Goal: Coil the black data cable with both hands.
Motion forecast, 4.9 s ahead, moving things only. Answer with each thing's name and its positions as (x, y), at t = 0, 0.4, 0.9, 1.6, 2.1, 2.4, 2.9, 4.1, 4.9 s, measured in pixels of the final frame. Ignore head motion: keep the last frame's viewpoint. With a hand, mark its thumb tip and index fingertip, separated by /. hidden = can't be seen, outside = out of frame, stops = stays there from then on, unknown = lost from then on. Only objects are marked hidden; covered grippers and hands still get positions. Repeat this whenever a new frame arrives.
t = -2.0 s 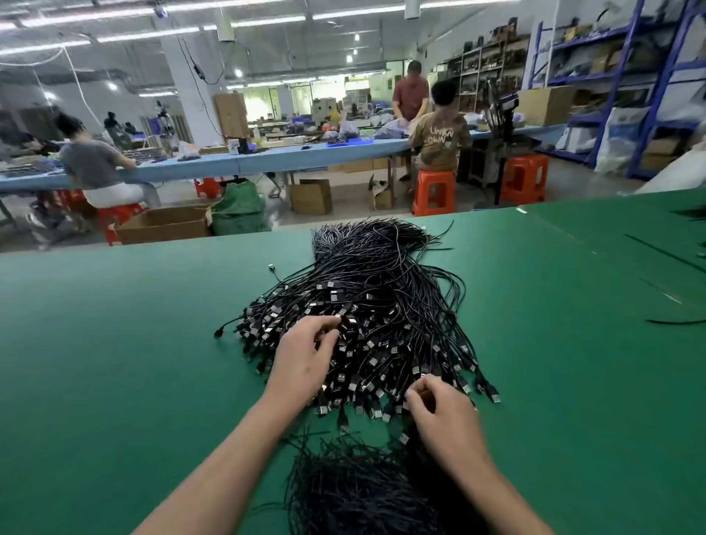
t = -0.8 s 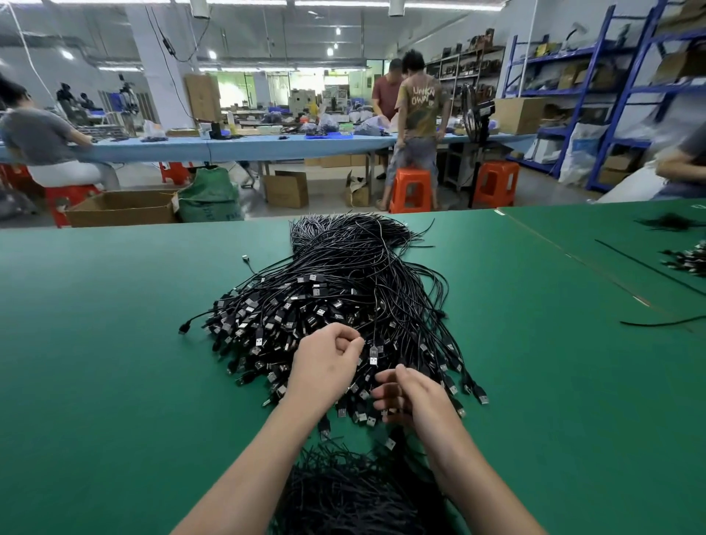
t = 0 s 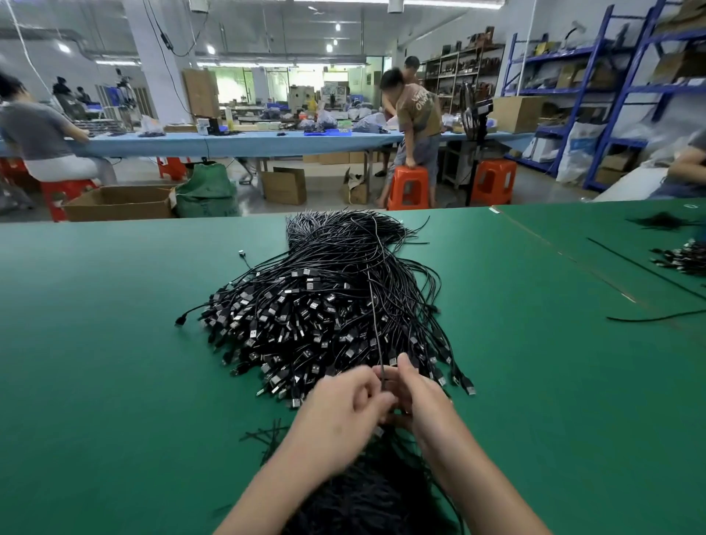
black USB data cable: (378, 347) (388, 375) (379, 448) (385, 463) (403, 419) (386, 479) (426, 523) outside outside
left hand: (390, 397)/(374, 408) (356, 463)/(366, 440) (369, 420)/(380, 420) (373, 404)/(378, 420) (368, 432)/(355, 443) (380, 464)/(355, 459) (398, 502)/(436, 519) outside (365, 524)/outside
right hand: (398, 356)/(369, 377) (383, 374)/(372, 401) (373, 455)/outside (369, 446)/outside (375, 421)/(363, 445) (389, 436)/(385, 509) (396, 461)/(360, 492) outside outside

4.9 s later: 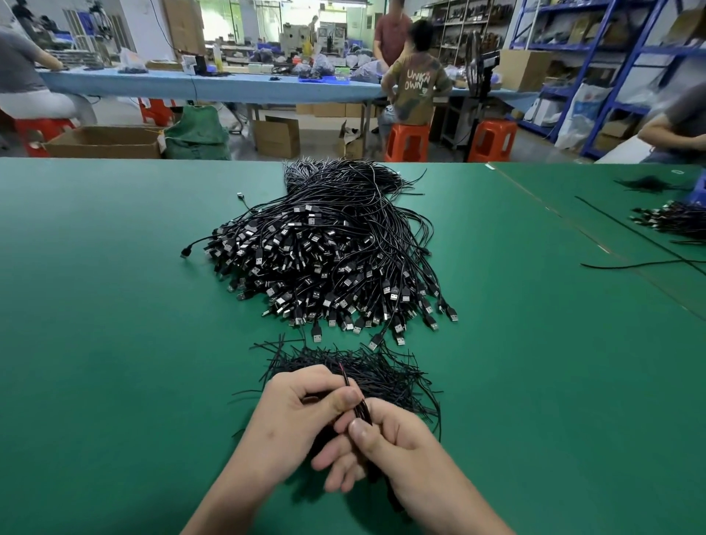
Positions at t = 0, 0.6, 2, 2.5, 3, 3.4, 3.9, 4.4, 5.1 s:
black USB data cable: (363, 417) (354, 399) (387, 353) (409, 345) (368, 366) (357, 373) (355, 374) (388, 346) (392, 343)
left hand: (363, 389)/(352, 408) (354, 351)/(349, 363) (374, 359)/(388, 397) (353, 343)/(370, 375) (368, 346)/(379, 327) (357, 354)/(368, 340) (351, 352)/(361, 332) (351, 391)/(341, 382) (325, 367)/(330, 353)
right hand: (347, 416)/(342, 424) (346, 398)/(323, 407) (369, 362)/(343, 357) (397, 349)/(377, 379) (354, 361)/(364, 401) (354, 376)/(345, 408) (357, 370)/(351, 406) (390, 349)/(379, 382) (396, 349)/(386, 379)

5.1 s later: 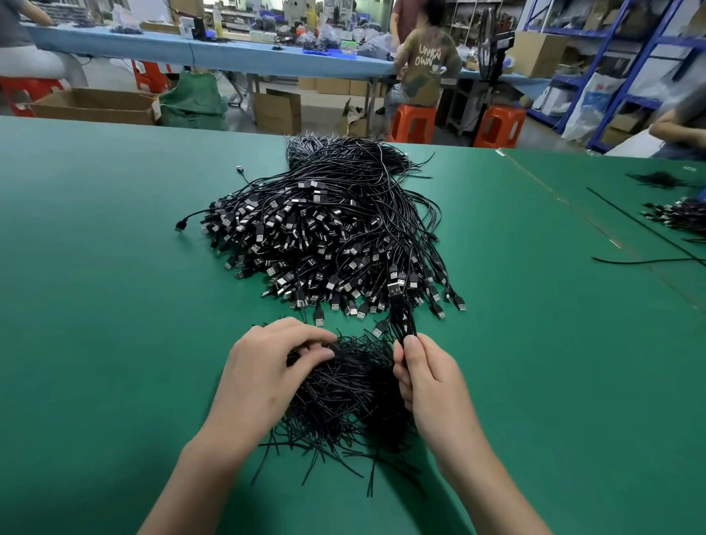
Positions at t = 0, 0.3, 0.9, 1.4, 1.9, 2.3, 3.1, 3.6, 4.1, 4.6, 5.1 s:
black USB data cable: (404, 331) (399, 334) (392, 338) (370, 339) (374, 339) (362, 352) (360, 367) (380, 370) (382, 356) (382, 348) (395, 361)
black twist tie: hidden hidden hidden hidden (364, 361) (373, 364) (368, 369) (383, 367) (390, 349) stops
left hand: (331, 353)/(336, 339) (329, 341)/(338, 325) (324, 335)/(329, 339) (351, 344)/(364, 334) (362, 354)/(366, 350) (365, 357)/(364, 364) (367, 349)/(360, 371) (392, 366)/(392, 394) (382, 352)/(386, 347) (379, 356)/(369, 310) (378, 358)/(396, 334)
right hand: (407, 338)/(396, 369) (401, 341)/(390, 371) (393, 345)/(379, 377) (371, 342)/(364, 374) (375, 342)/(366, 382) (365, 355)/(353, 397) (364, 365)/(350, 394) (383, 362)/(397, 370) (397, 329)/(398, 348) (400, 330)/(406, 352) (394, 336)/(401, 348)

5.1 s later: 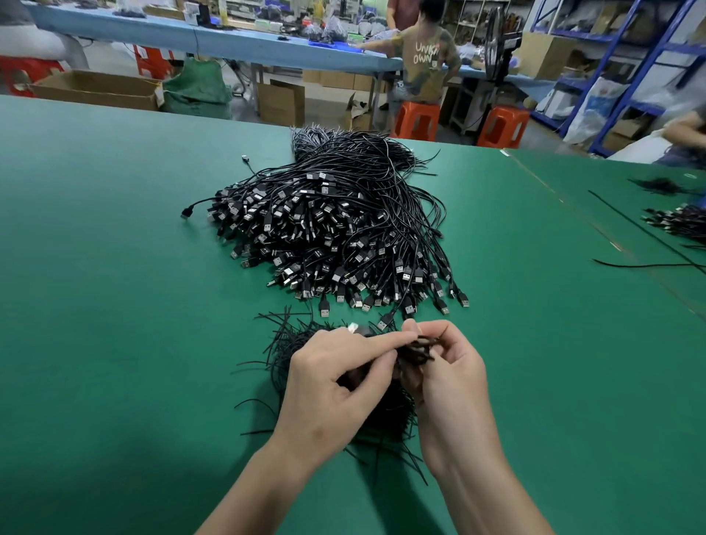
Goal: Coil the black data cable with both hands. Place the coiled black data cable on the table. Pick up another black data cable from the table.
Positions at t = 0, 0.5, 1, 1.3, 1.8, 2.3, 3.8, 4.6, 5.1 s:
black USB data cable: (406, 351) (394, 341) (394, 355) (399, 342) (413, 363) (444, 337) (501, 301) stops
black USB data cable: hidden hidden hidden hidden hidden hidden (389, 269) (385, 270) (420, 240)
black twist tie: (399, 339) (397, 339) (400, 340) (401, 340) (405, 343) (440, 322) (507, 322) stops
left hand: (389, 347)/(408, 325) (390, 351)/(383, 294) (382, 342)/(400, 335) (394, 354)/(381, 322) (376, 337)/(407, 339) (406, 320)/(430, 318) (385, 289)/(391, 272) (361, 238)/(380, 244) (385, 266)/(405, 256)
right hand: (404, 327)/(411, 339) (410, 321)/(415, 343) (406, 325)/(409, 343) (411, 321)/(419, 341) (401, 339)/(414, 348) (440, 320)/(436, 315) (393, 246)/(364, 252) (370, 243)/(355, 266) (470, 183)/(433, 173)

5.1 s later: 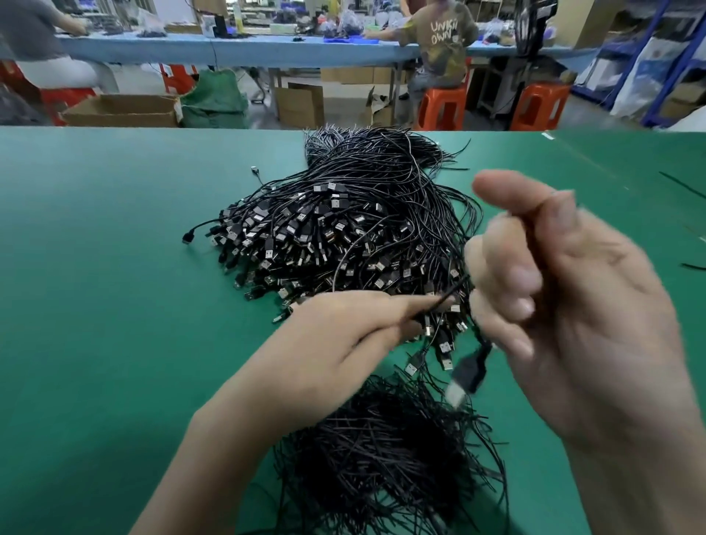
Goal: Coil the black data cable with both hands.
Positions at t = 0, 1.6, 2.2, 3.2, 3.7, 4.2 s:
black USB data cable: (458, 289) (398, 218) (448, 286) (477, 300) (436, 273) (405, 307)
left hand: (408, 318)/(436, 300) (339, 274)/(365, 289) (400, 300)/(428, 300) (413, 313)/(468, 330) (411, 328)/(405, 339) (403, 297)/(391, 286)
right hand: (542, 206)/(476, 196) (443, 249)/(436, 315) (535, 219)/(504, 230) (468, 248)/(444, 265) (411, 279)/(394, 301) (384, 321)/(367, 359)

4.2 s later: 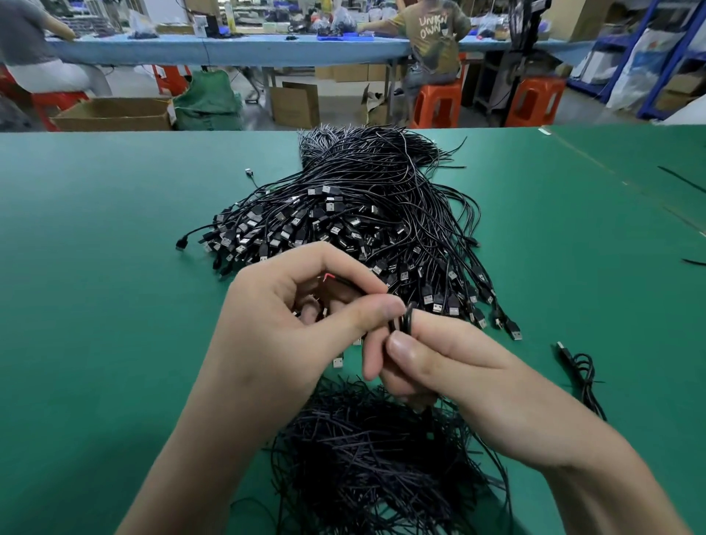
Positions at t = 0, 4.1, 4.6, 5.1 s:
black USB data cable: (402, 320) (441, 255) (429, 257) (436, 252)
left hand: (400, 310)/(386, 299) (390, 429)/(377, 416) (361, 411)/(360, 415) (389, 332)/(395, 335)
right hand: (381, 334)/(364, 373) (447, 265)/(457, 310) (431, 273)/(450, 318) (439, 268)/(449, 313)

